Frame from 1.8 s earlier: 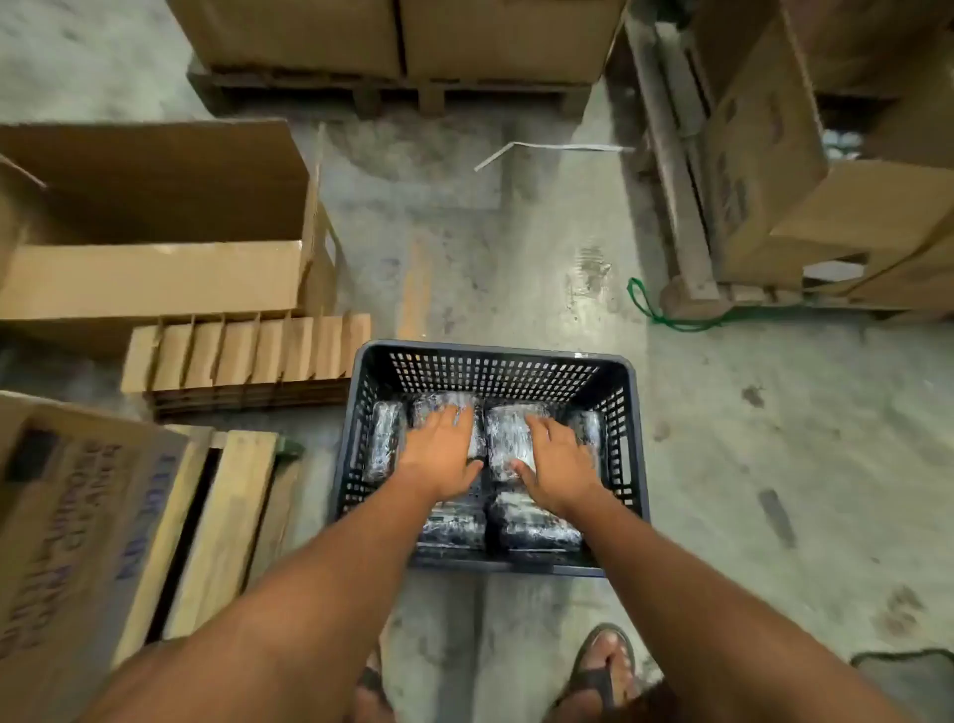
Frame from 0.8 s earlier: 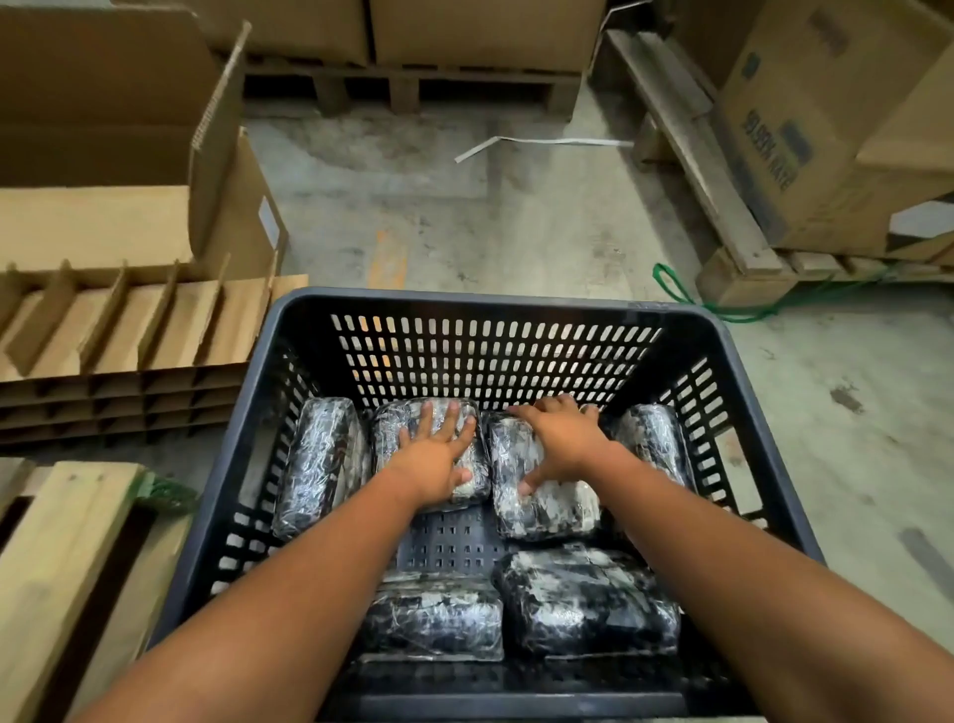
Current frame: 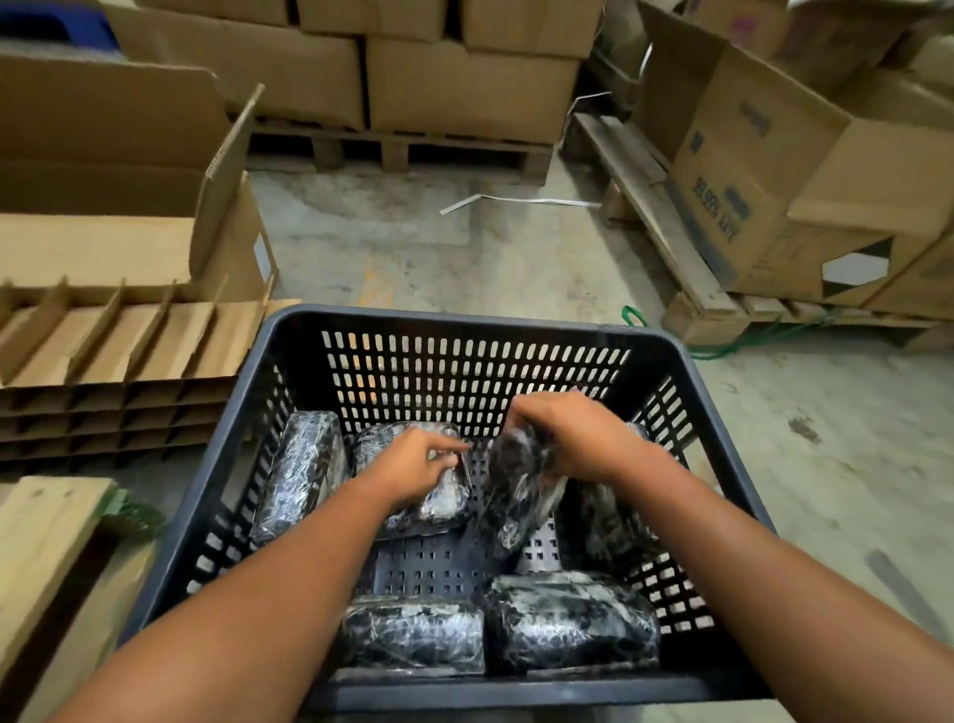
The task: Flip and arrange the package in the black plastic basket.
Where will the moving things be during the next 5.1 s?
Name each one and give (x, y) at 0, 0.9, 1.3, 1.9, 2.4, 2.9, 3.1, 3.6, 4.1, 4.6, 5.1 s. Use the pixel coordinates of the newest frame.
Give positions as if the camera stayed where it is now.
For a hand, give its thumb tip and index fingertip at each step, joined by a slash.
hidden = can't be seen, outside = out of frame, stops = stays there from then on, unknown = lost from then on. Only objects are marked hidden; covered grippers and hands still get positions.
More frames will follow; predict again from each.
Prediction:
black wrapped package with white label: (522, 484) (520, 437) (520, 468) (525, 487) (525, 539) stops
black wrapped package with white label: (614, 514) (614, 514) (614, 514) (614, 514) (619, 500) (610, 498) (619, 477) (553, 435) (539, 434) (534, 464) (527, 463)
left hand: (456, 461)/(473, 444) (488, 467)/(503, 430) (512, 497)/(494, 414) (503, 516)/(498, 446) (512, 526)/(521, 460) (530, 531)/(544, 468) (573, 525)/(554, 421) (549, 484)/(519, 363) (534, 452)/(491, 360) (546, 519)/(489, 403) (530, 518)/(488, 410)
right hand: (534, 467)/(514, 435) (576, 457)/(554, 360) (520, 535)/(555, 414) (524, 551)/(550, 449) (612, 470)/(627, 429) (582, 475)/(595, 408) (594, 449)/(616, 383) (585, 360)/(599, 361) (562, 502)/(572, 385) (551, 533)/(566, 407) (544, 526)/(556, 415)

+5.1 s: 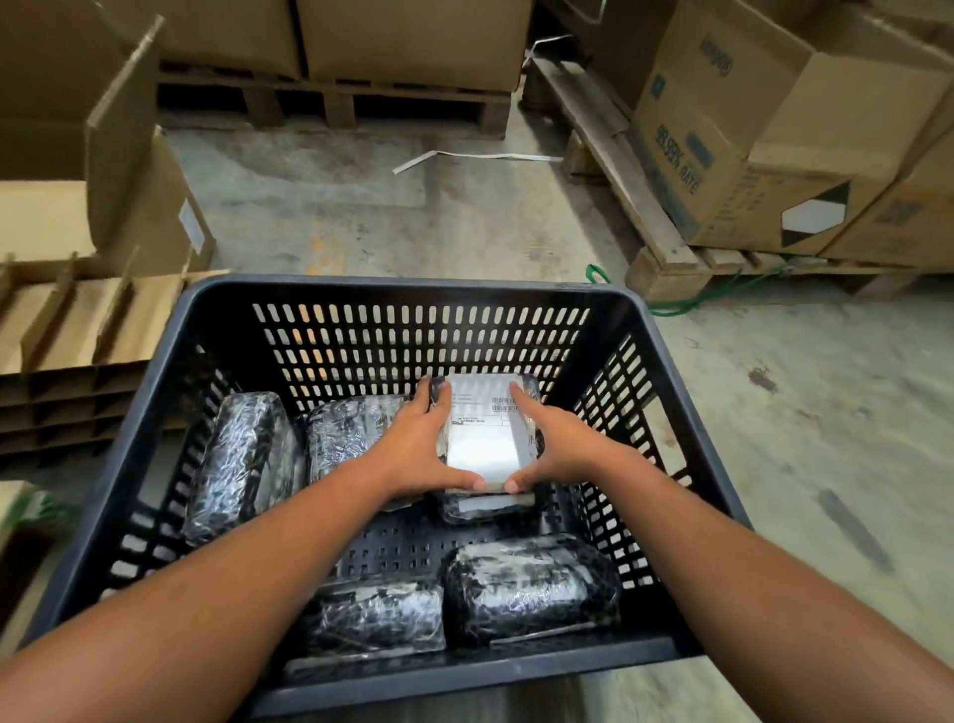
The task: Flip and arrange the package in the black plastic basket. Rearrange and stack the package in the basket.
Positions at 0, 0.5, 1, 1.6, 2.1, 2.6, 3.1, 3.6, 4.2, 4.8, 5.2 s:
black wrapped package with white label: (486, 432) (492, 438) (492, 434) (490, 485) stops
black wrapped package with white label: (531, 589) (531, 589) (519, 562) (507, 529) (533, 429) (495, 395) (492, 410) (491, 407) (488, 411) (481, 417) (481, 417)
left hand: (491, 488)/(445, 380) (482, 498)/(463, 398) (480, 495)/(474, 405) (439, 485)/(485, 437) (498, 441)/(490, 331) (452, 379)/(442, 303) (490, 492)/(438, 350) (482, 485)/(441, 354) (420, 401)/(395, 321) (287, 501)/(282, 367) (282, 505)/(276, 385)
right hand: (506, 494)/(516, 381) (539, 510)/(524, 424) (561, 567)/(506, 524) (546, 531)/(502, 470) (577, 403)/(545, 348) (523, 466)/(554, 305) (514, 476)/(539, 339) (518, 471)/(532, 353) (484, 416)/(520, 318) (348, 532)/(317, 426) (374, 481)/(293, 475)

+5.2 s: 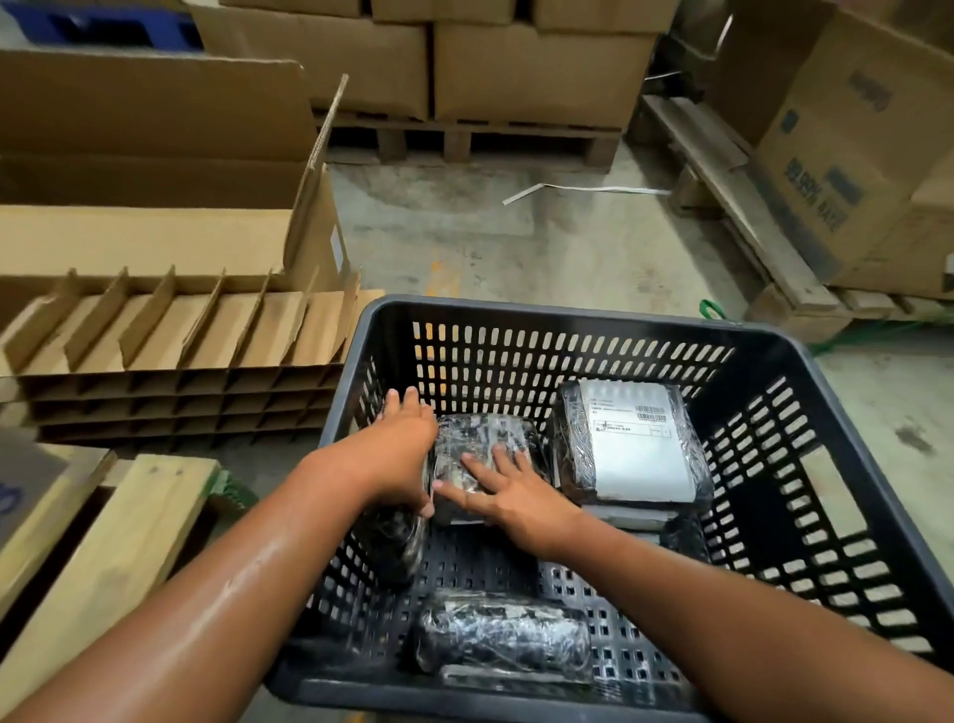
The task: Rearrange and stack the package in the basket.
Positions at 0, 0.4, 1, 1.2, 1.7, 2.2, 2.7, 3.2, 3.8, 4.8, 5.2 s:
black wrapped package with white label: (484, 464) (479, 460) (470, 437) (478, 433) (541, 394) (530, 398) (562, 410) (523, 451) (496, 463) (510, 485) (510, 485)
black wrapped package with white label: (394, 534) (394, 534) (394, 534) (394, 534) (394, 534) (394, 534) (394, 534) (394, 534) (394, 534) (394, 534) (402, 493)
left hand: (428, 510)/(424, 397) (427, 509)/(423, 395) (428, 505)/(422, 378) (431, 503)/(419, 373) (493, 424)/(457, 329) (488, 375)/(482, 277) (528, 465)/(521, 298) (475, 521)/(495, 383) (473, 532)/(459, 399) (455, 464)/(463, 411) (421, 455)/(438, 387)
right hand: (498, 499)/(433, 483) (486, 522)/(453, 509) (507, 452)/(460, 398) (499, 443)/(469, 386) (579, 369)/(584, 280) (603, 385)/(604, 296) (573, 413)/(586, 306) (527, 529)/(528, 369) (516, 534)/(520, 393) (513, 464)/(507, 420) (433, 523)/(450, 450)

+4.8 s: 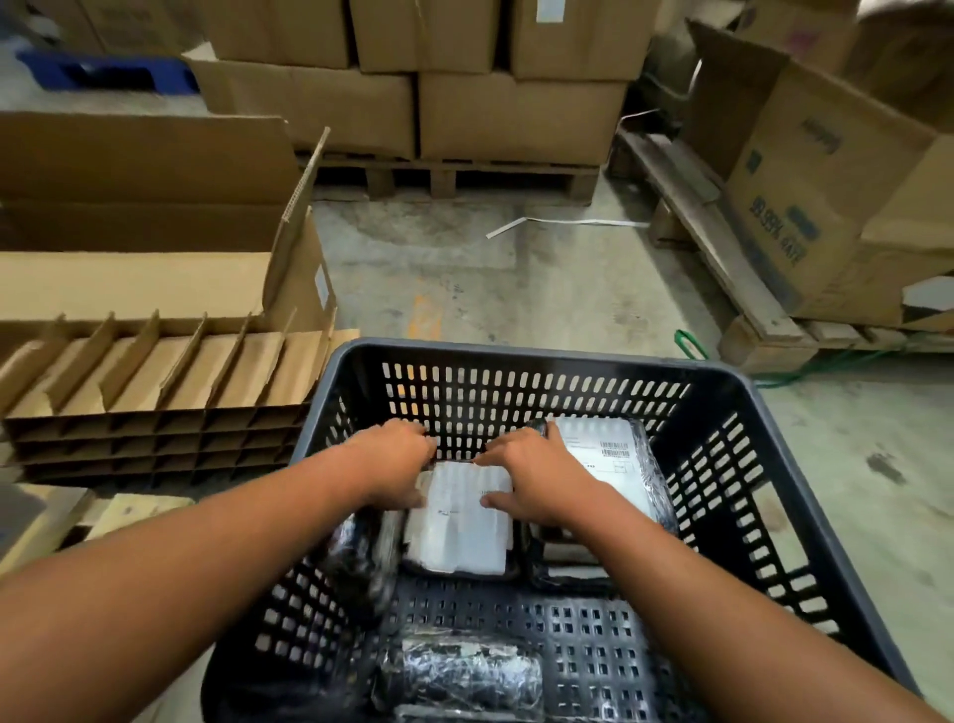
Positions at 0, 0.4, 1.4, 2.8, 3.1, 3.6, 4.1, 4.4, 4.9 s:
black wrapped package with white label: (362, 549) (351, 538) (398, 506) (513, 428) (509, 425) (495, 486) (504, 389) (481, 382) (467, 430)
left hand: (421, 501)/(432, 448) (386, 494)/(406, 426) (390, 465)/(441, 443) (475, 462)/(524, 408) (498, 500)/(502, 372) (451, 471)/(488, 380) (453, 393)/(385, 343) (482, 459)/(388, 347) (430, 492)/(385, 353)
right hand: (478, 501)/(475, 456) (396, 562)/(419, 487) (419, 501)/(426, 453) (555, 389)/(517, 397) (555, 383)/(529, 362) (568, 411)/(544, 341) (556, 390)/(576, 342) (529, 398)/(560, 365) (494, 501)/(525, 338)

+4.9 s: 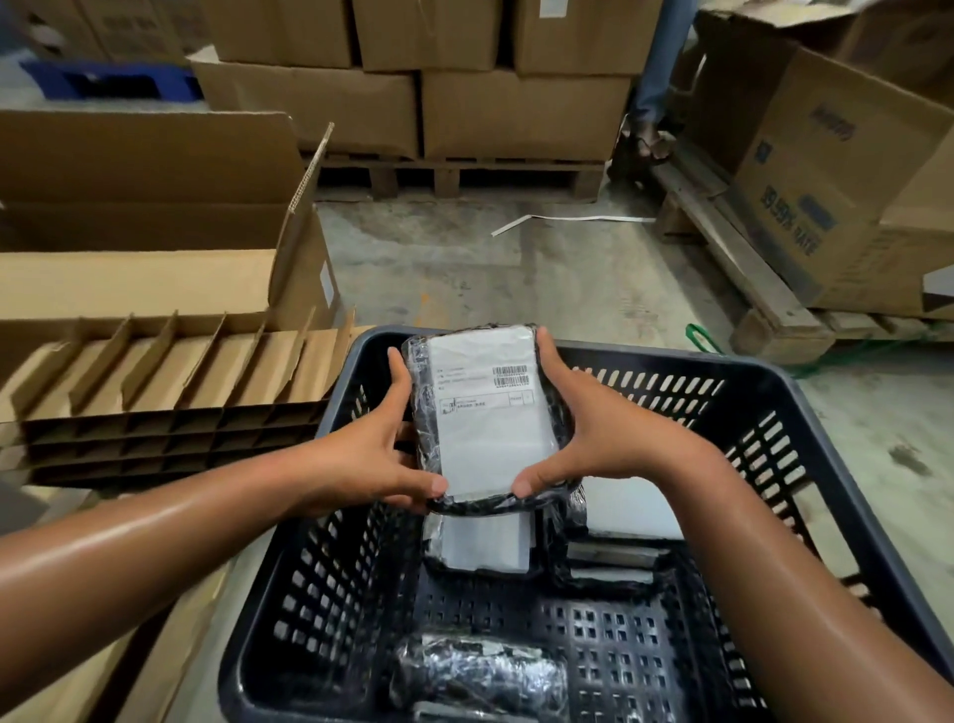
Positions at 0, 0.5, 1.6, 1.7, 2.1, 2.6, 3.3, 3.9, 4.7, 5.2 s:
black wrapped package with white label: (484, 417) (479, 460) (480, 488) stops
black wrapped package with white label: (480, 678) (480, 678) (480, 678) (480, 678) (480, 678) (480, 678) (493, 632) (525, 461) (506, 480) (491, 478)
left hand: (445, 486)/(395, 343) (446, 535)/(436, 383) (448, 539)/(450, 434) (447, 538)/(449, 433) (455, 493)/(455, 414) (449, 596)/(477, 522) (446, 612)/(516, 572) (502, 458)/(508, 370) (465, 558)/(487, 389) (450, 550)/(473, 395)
right hand: (513, 494)/(540, 325) (491, 534)/(528, 381) (495, 545)/(524, 435) (494, 546)/(524, 436) (507, 516)/(508, 446) outside/(497, 613) (567, 633)/(520, 594) (572, 406)/(561, 364) (532, 572)/(528, 395) (496, 557)/(512, 407)

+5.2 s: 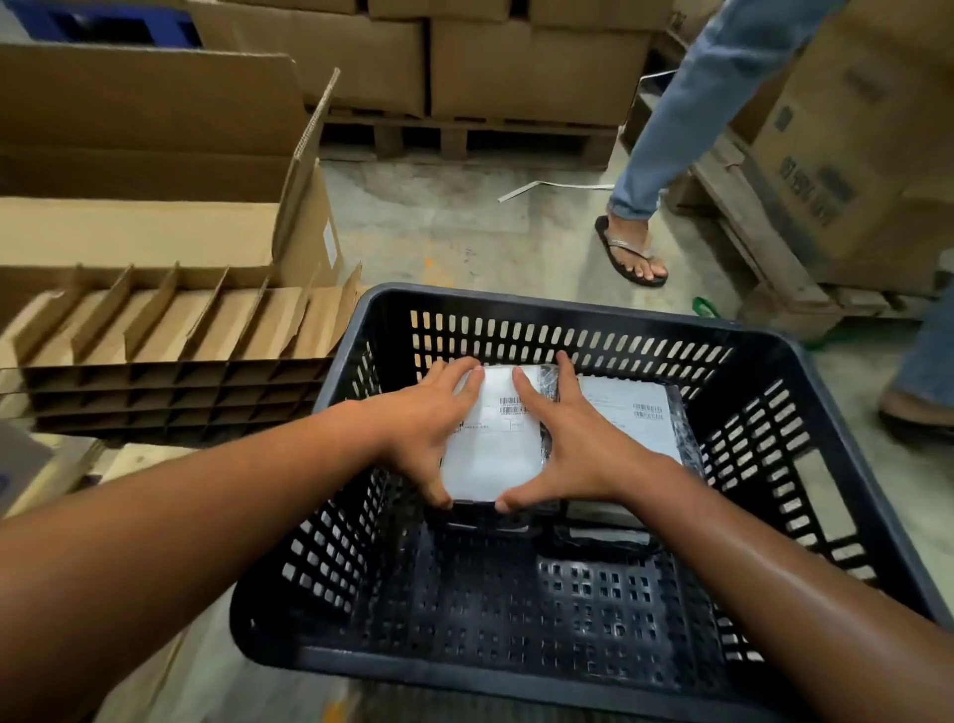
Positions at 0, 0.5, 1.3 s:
left hand: (454, 505)/(480, 356) (462, 486)/(468, 364) (467, 468)/(474, 351)
right hand: (500, 511)/(519, 369) (505, 485)/(539, 372) (518, 436)/(541, 361)

